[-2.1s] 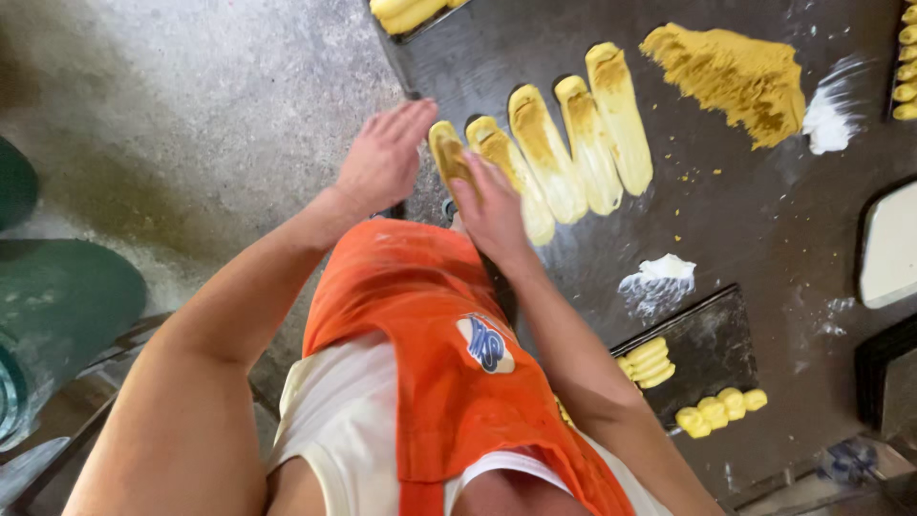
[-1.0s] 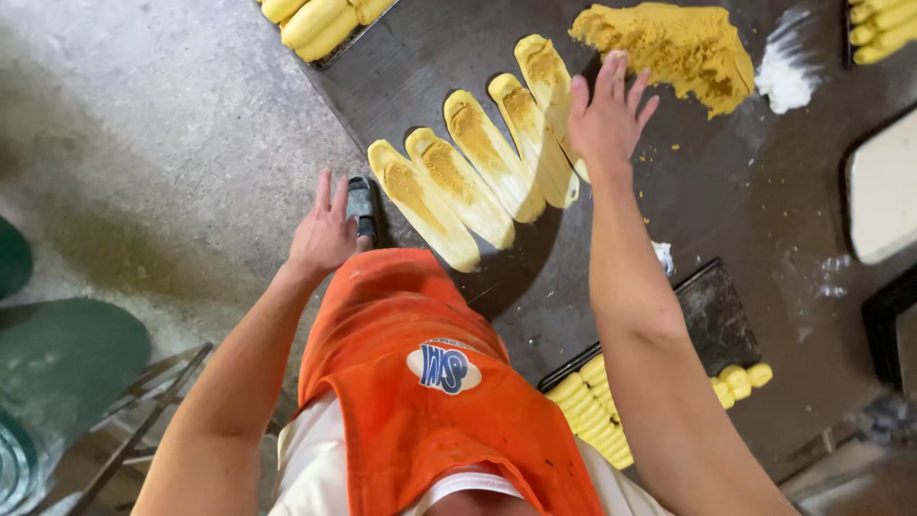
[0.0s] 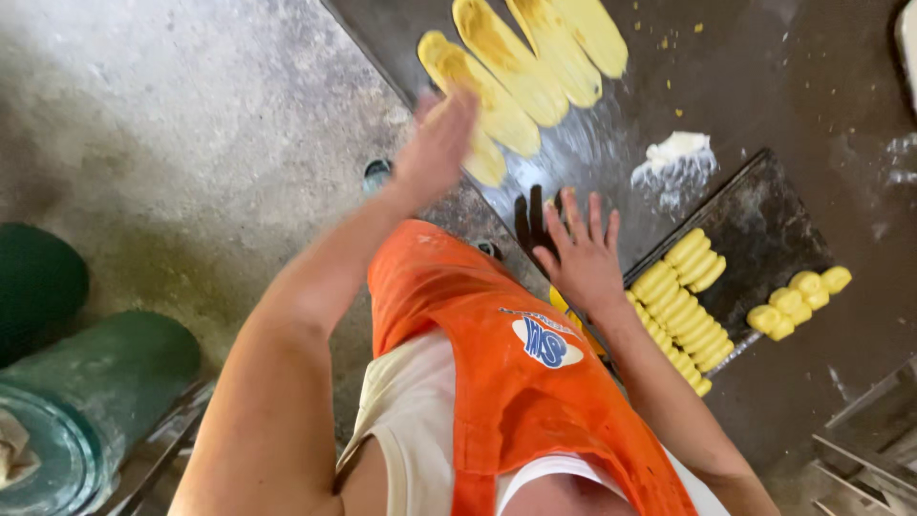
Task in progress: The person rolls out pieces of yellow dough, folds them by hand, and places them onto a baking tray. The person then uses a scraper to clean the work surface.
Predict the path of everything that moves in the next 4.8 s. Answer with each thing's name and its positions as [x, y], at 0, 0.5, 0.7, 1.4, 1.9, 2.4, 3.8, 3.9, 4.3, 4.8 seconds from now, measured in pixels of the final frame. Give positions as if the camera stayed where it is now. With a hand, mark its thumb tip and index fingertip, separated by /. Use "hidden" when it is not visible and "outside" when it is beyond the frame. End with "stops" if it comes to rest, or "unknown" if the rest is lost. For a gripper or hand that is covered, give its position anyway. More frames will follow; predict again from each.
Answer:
yellow dough piece: [477, 155] [428, 111] [467, 125] [564, 271] [587, 281] [684, 295] [698, 273] stops
yellow dough piece: [484, 97] [484, 97] [484, 97] [475, 144] [469, 125] [496, 103] [736, 280] [735, 291] hidden hidden
yellow dough piece: [512, 62] [512, 62] [512, 62] [512, 62] [512, 62] [512, 62] [512, 62] [512, 62] [548, 95] [544, 73]
left hand: [466, 149]/[469, 96] [436, 104]/[414, 49] [490, 183]/[485, 136] [454, 161]/[433, 113] [509, 187]/[490, 140] [467, 106]/[454, 53] [552, 218]/[553, 186] [525, 190]/[519, 159] [473, 80]/[435, 23] [508, 80]/[478, 24]
right hand: [539, 253]/[551, 208] [553, 261]/[570, 210] [545, 249]/[570, 199] [584, 244]/[566, 238] [607, 258]/[590, 249] [685, 286]/[696, 275] [713, 274]/[716, 271] [718, 283]/[720, 280] [699, 290]/[732, 283] [689, 240]/[726, 221]

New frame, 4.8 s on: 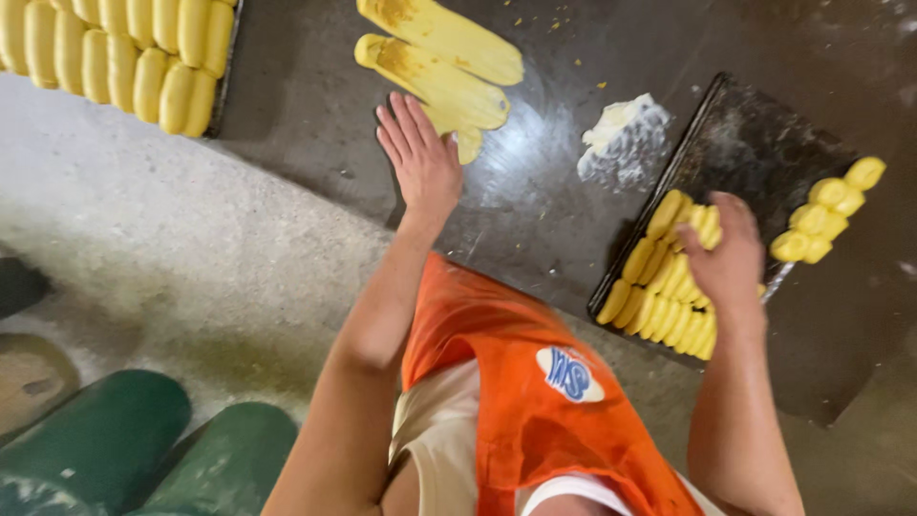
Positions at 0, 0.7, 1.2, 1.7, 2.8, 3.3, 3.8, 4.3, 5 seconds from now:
yellow dough piece: [458, 135] [438, 129] [438, 129] [429, 136] [580, 229] [609, 242] [668, 276] [748, 258] [742, 265]
yellow dough piece: [433, 82] [433, 82] [433, 82] [433, 82] [452, 114] [453, 101] [488, 97] [511, 79] [795, 261]
left hand: [446, 136]/[400, 103] [377, 110]/[373, 75] [399, 107]/[363, 75] [490, 167]/[462, 126] [519, 171]/[495, 127] [518, 140]/[499, 97] [492, 99]/[474, 57] [548, 96]/[534, 54] [815, 254]/[821, 226]
right hand: [680, 224]/[715, 192] outside [502, 221]/[496, 173] [571, 275]/[582, 230] [605, 205]/[583, 207] [634, 219]/[613, 217] [697, 254]/[674, 252] [765, 257]/[763, 250] [849, 274]/[838, 265]

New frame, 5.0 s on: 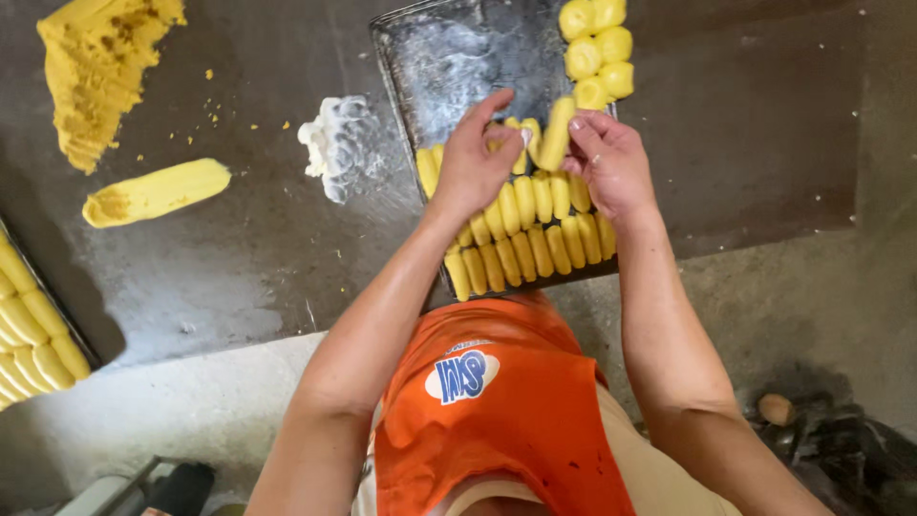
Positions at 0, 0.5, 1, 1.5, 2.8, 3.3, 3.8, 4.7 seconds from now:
yellow dough piece: [556, 133] [562, 159] stops
yellow dough piece: [156, 192] [156, 192] [156, 192] [156, 192] [156, 192] [223, 187] [198, 193] [378, 218]
yellow dough piece: [577, 19] [577, 19] [450, 48] [310, 228] [318, 211] [251, 236] stops
left hand: [512, 141]/[502, 104] [565, 102]/[556, 50] [451, 51]/[434, 6] [283, 240]/[277, 224] [144, 274]/[129, 275] [167, 216]/[114, 219] [226, 206]/[178, 191] [317, 245]/[297, 210]
right hand: [578, 124]/[564, 121] [638, 117]/[648, 99] [561, 112]/[607, 60] [331, 168]/[327, 115] [181, 329]/[178, 257] [318, 297]/[315, 247] [320, 296]/[303, 249] [349, 225]/[344, 217]

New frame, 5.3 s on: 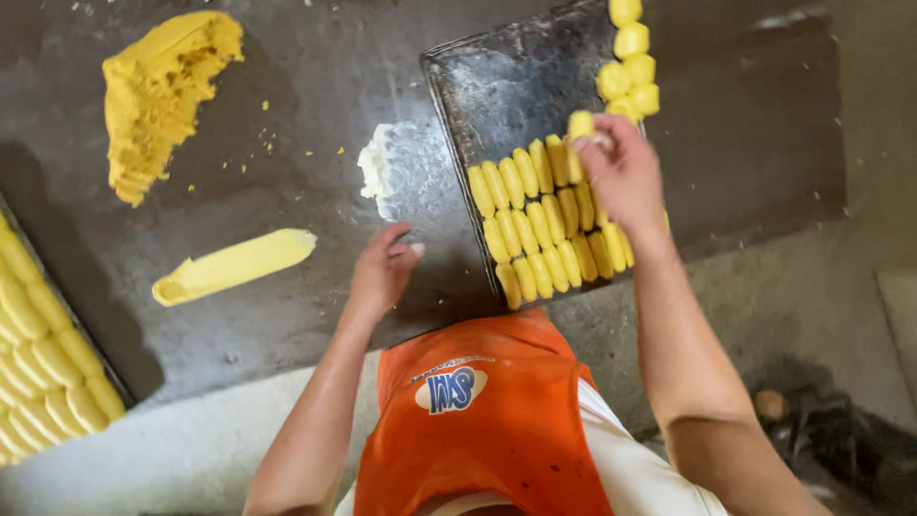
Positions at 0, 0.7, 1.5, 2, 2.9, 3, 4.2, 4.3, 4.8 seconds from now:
yellow dough piece: [580, 140] hidden hidden hidden hidden hidden [489, 214] stops
yellow dough piece: [234, 267] [234, 267] [234, 267] [258, 247] [310, 221] [282, 227] [340, 173] [360, 146] [384, 166]
left hand: [409, 254]/[400, 233] [481, 230]/[470, 211] [210, 290]/[154, 291] [176, 314]/[123, 307] [270, 264]/[221, 256] [318, 257]/[265, 233] [324, 175]/[330, 164] [348, 152]/[347, 139] [388, 162]/[369, 150]
right hand: [581, 145]/[587, 127] [588, 127]/[594, 87] [230, 170]/[178, 144] [166, 301]/[151, 285] [365, 302]/[336, 268] [385, 304]/[359, 269] [454, 269]/[452, 222] [459, 267]/[462, 221] [476, 270]/[487, 224]

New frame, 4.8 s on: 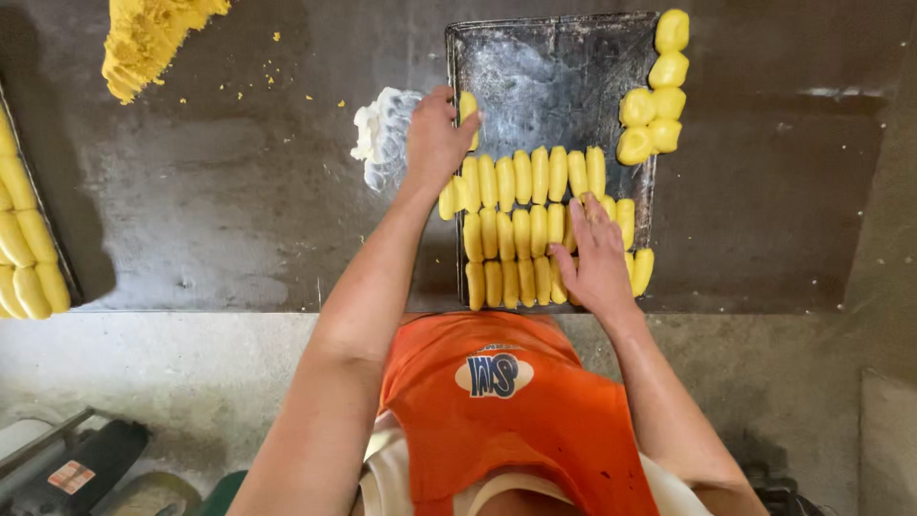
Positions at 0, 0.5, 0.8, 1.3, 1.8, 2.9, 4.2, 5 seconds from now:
yellow dough piece: [468, 118] [473, 148] [473, 148] [465, 135] [469, 143] [473, 116] stops
yellow dough roll: [447, 201] [465, 218] [478, 229] [509, 163] [483, 142] [492, 112] stops
yellow dough piece: [672, 32] [672, 32] [672, 32] [672, 32] [672, 32] [520, 11] [201, 199] [186, 192]
left hand: [475, 113]/[455, 97] [457, 212]/[453, 204] [476, 224]/[464, 214] [479, 146]/[459, 114] [473, 141]/[475, 118] [489, 35]/outside [207, 181]/[198, 167] [147, 197]/[141, 187]
right hand: [555, 246]/[576, 198] [531, 233]/[541, 185] [519, 244]/[528, 197] [516, 169]/[510, 153] [488, 136]/[487, 113] [626, 100]/[676, 58] [227, 242]/[233, 182] [191, 242]/[224, 170]

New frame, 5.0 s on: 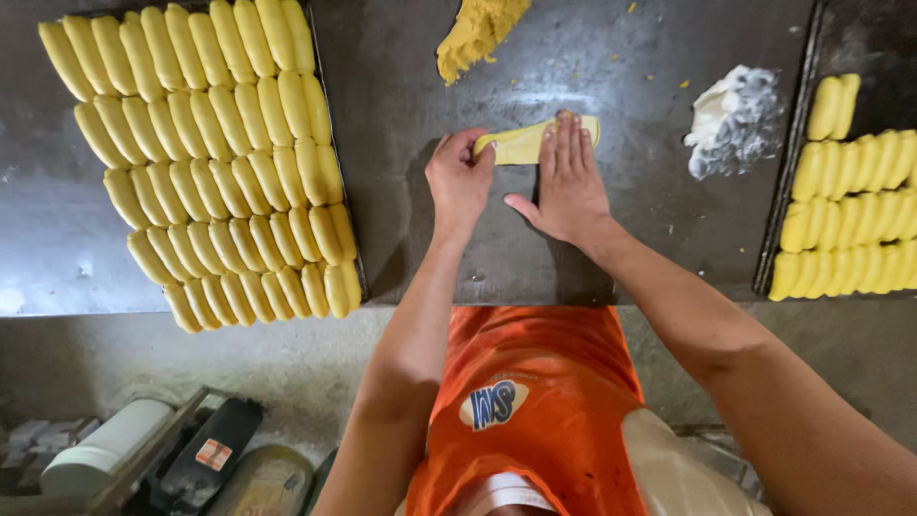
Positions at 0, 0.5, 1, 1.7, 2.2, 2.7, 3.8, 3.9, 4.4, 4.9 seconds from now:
yellow dough piece: [533, 142] [477, 138] [498, 133] stops
yellow dough piece: outside outside outside outside [757, 107] [528, 183] [546, 159] [548, 157] [508, 159] [553, 165]
left hand: [490, 142]/[483, 131] [397, 139]/[390, 132] [735, 41]/outside outside [708, 113]/[699, 89] [518, 182]/[509, 166] [517, 161]/[515, 148] [500, 156]/[498, 145] [426, 151]/[421, 128] [840, 116]/[881, 73]
right hand: [505, 196]/[555, 124] [511, 206]/[539, 133] [711, 200]/[746, 156] outside [838, 163]/[881, 111] [652, 175]/[671, 130] [538, 220]/[573, 148] [509, 216]/[551, 142] [566, 216]/[585, 153] [904, 140]/outside

